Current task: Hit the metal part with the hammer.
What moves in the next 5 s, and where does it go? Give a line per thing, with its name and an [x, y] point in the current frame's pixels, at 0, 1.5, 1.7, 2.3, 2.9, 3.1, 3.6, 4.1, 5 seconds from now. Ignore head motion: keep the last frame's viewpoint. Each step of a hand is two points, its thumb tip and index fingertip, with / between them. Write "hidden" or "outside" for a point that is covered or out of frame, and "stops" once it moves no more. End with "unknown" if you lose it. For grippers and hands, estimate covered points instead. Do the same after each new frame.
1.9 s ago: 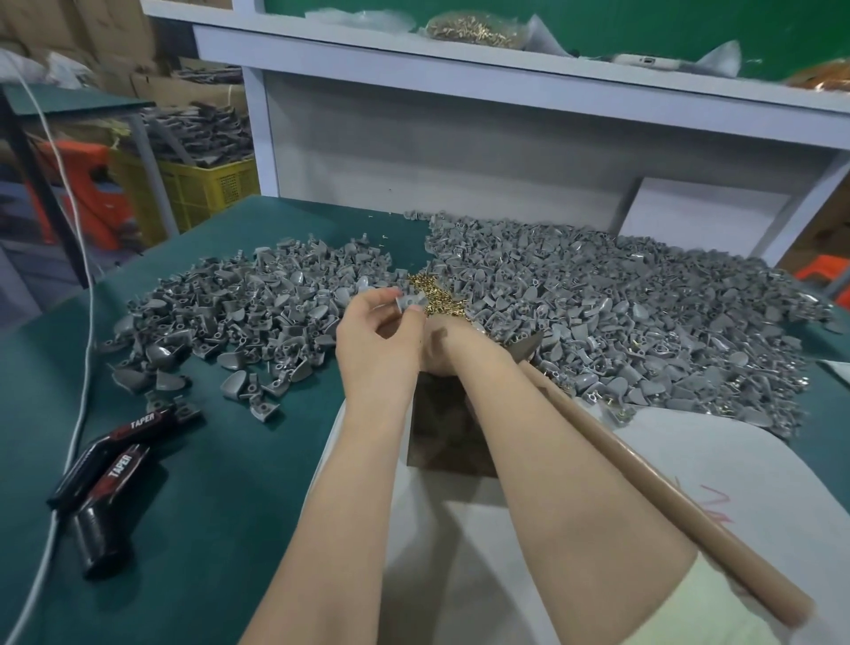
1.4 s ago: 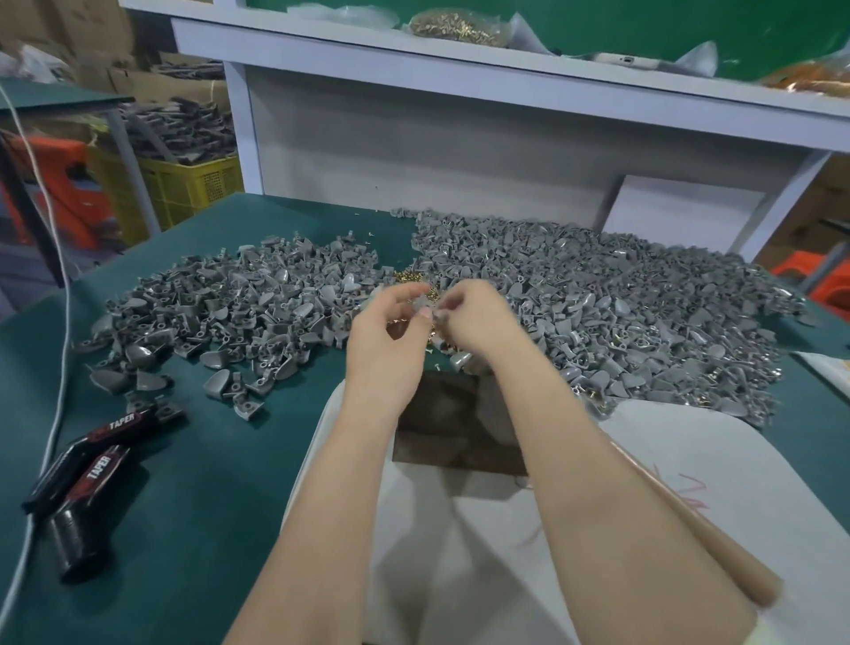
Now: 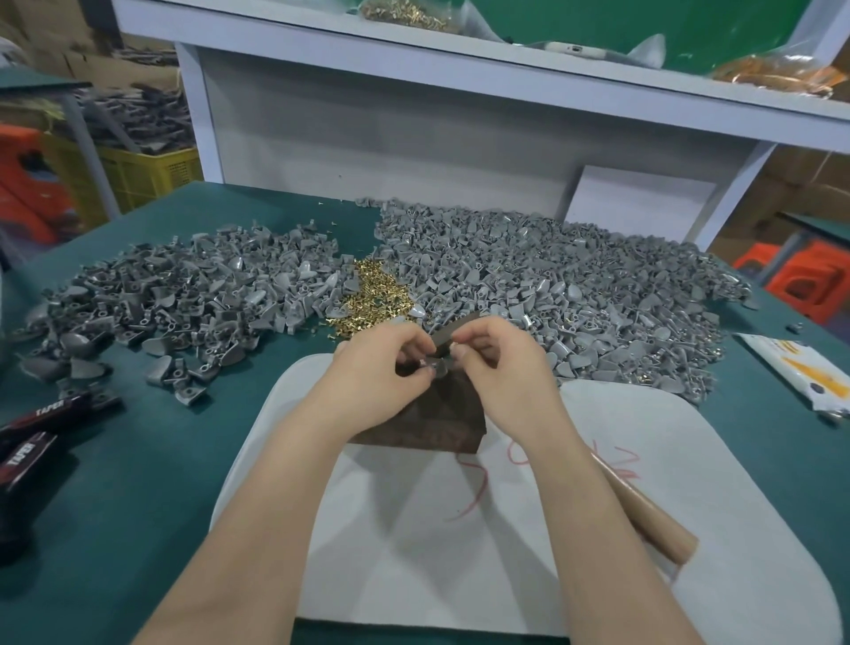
wooden-handled hammer: [604, 476] [604, 476] [604, 476] [604, 476] [604, 476] [604, 476] [604, 476] [476, 361] [515, 331]
left hand: [438, 365]/[441, 354] [430, 364]/[425, 367] [430, 363]/[425, 367] [425, 364]/[423, 367] [425, 364]/[424, 369] [426, 365]/[424, 369] [431, 362]/[422, 366] [429, 364]/[422, 368] [425, 366]/[419, 373]
right hand: [457, 350]/[450, 340] [434, 353]/[431, 358] [434, 351]/[431, 357] [452, 350]/[431, 351] [433, 358]/[426, 357] [432, 356]/[426, 357] [438, 353]/[430, 358] [489, 355]/[497, 368] [519, 344]/[494, 282]

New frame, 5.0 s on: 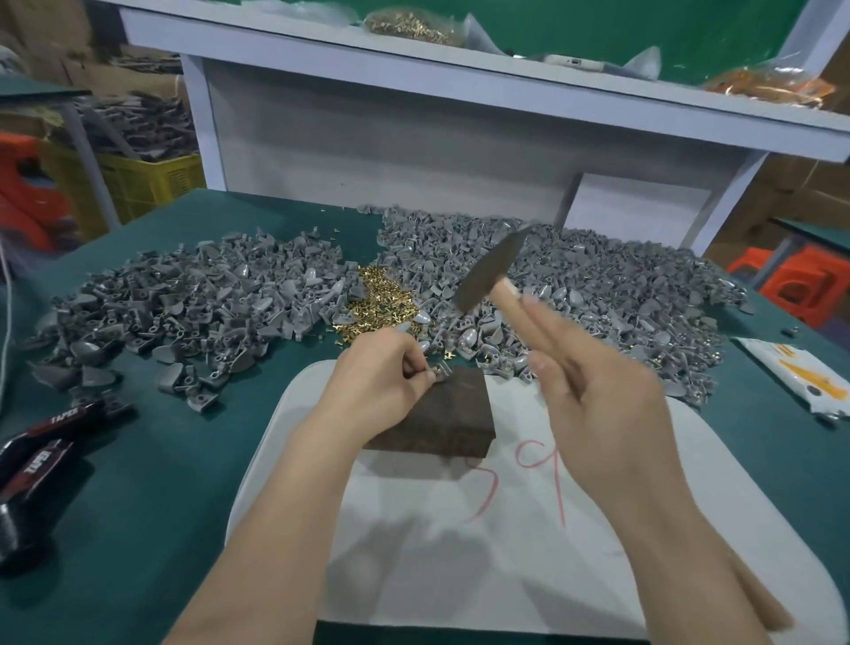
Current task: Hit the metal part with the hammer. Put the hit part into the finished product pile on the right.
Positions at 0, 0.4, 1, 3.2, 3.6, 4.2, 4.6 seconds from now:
wooden-handled hammer: [538, 339] [539, 338] [511, 375] [608, 489] stops
small gray metal part: hidden hidden hidden [349, 284] [418, 309] [439, 373] [437, 373]
left hand: [433, 371]/[428, 379] [433, 371]/[428, 379] [433, 362]/[431, 365] [349, 287]/[351, 274] [412, 307]/[411, 304] [438, 364]/[438, 370] [436, 364]/[432, 369]
right hand: [529, 350]/[506, 290] [523, 360]/[493, 303] [497, 353]/[507, 356] [345, 320]/[348, 323] [437, 310]/[430, 302] [438, 361]/[440, 361] [440, 366]/[437, 369]

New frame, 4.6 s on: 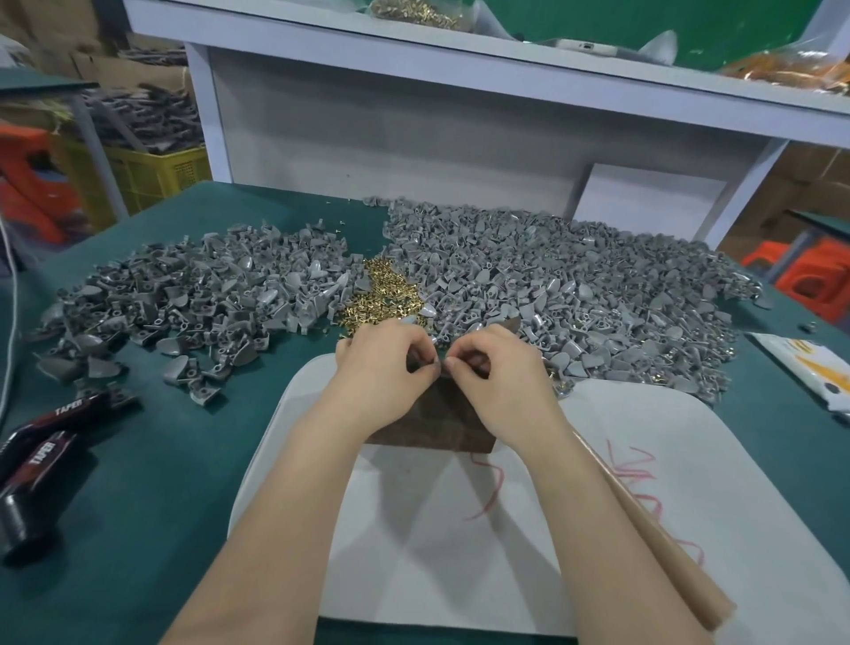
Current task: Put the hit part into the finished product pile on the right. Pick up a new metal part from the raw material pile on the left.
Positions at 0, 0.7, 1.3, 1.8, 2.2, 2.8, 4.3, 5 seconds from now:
wooden-handled hammer: [614, 487] [614, 487] [614, 487] [614, 487] [580, 422] [541, 348] [547, 351] [635, 490]
small gray metal part: [442, 367] [442, 367] [442, 367] [442, 368] [441, 366] [445, 363] [441, 363] [495, 264]
left hand: [442, 358]/[437, 364] [444, 362]/[436, 367] [444, 363]/[438, 368] [439, 362]/[437, 366] [442, 362]/[438, 367] [437, 357]/[433, 364] [432, 356]/[432, 362] [388, 291]/[387, 272]
right hand: [446, 360]/[443, 363] [447, 359]/[442, 362] [446, 362]/[439, 362] [445, 358]/[440, 362] [446, 358]/[437, 358] [536, 360]/[534, 344] [543, 361]/[530, 313] [473, 266]/[480, 242]

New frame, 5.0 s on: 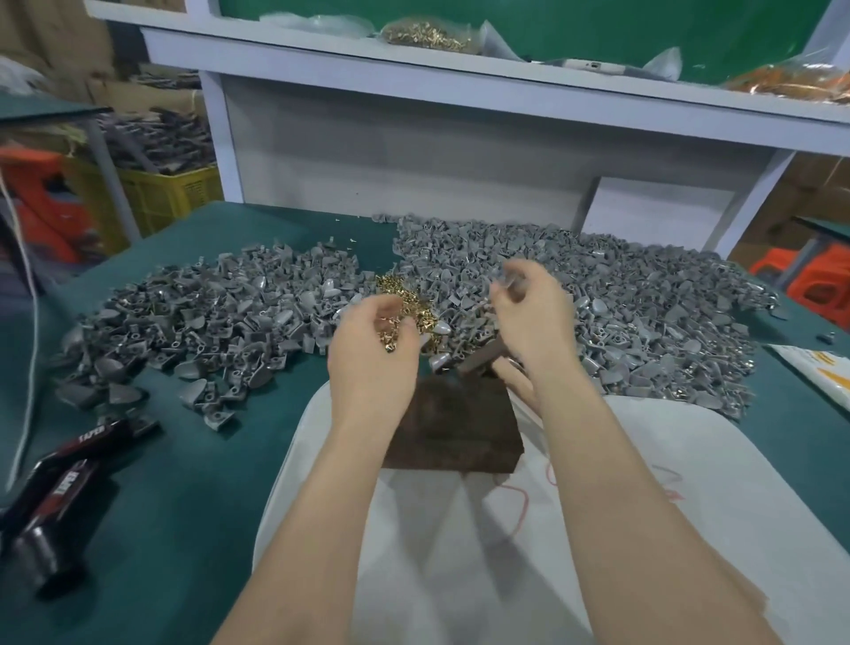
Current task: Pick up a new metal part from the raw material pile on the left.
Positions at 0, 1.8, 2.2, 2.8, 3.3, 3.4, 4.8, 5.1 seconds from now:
small gray metal part: hidden [367, 302] [433, 326] [477, 343] [473, 380] [473, 381] hidden hidden
left hand: [407, 312]/[405, 293] [368, 312]/[364, 282] [422, 320]/[414, 306] [483, 356]/[481, 319] [464, 379]/[480, 355] [467, 378]/[474, 357] unknown

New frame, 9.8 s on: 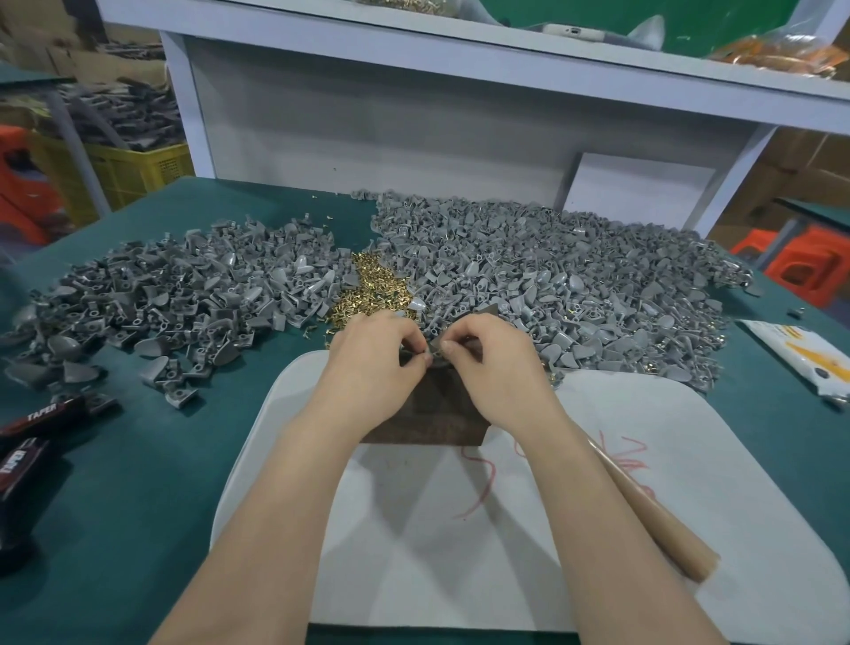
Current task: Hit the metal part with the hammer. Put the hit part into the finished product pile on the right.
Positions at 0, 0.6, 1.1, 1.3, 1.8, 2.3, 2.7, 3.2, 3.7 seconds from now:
wooden-handled hammer: [608, 468] [608, 468] [608, 468] [608, 468] [608, 468] [608, 468] [608, 468] [535, 368] [575, 373]
right hand: [445, 342]/[436, 345] [444, 336]/[434, 332] [445, 340]/[430, 318] [445, 339]/[430, 323] [440, 345]/[431, 340] [439, 342]/[434, 345] [443, 340]/[435, 345] [513, 367]/[526, 366] [535, 358]/[510, 289]

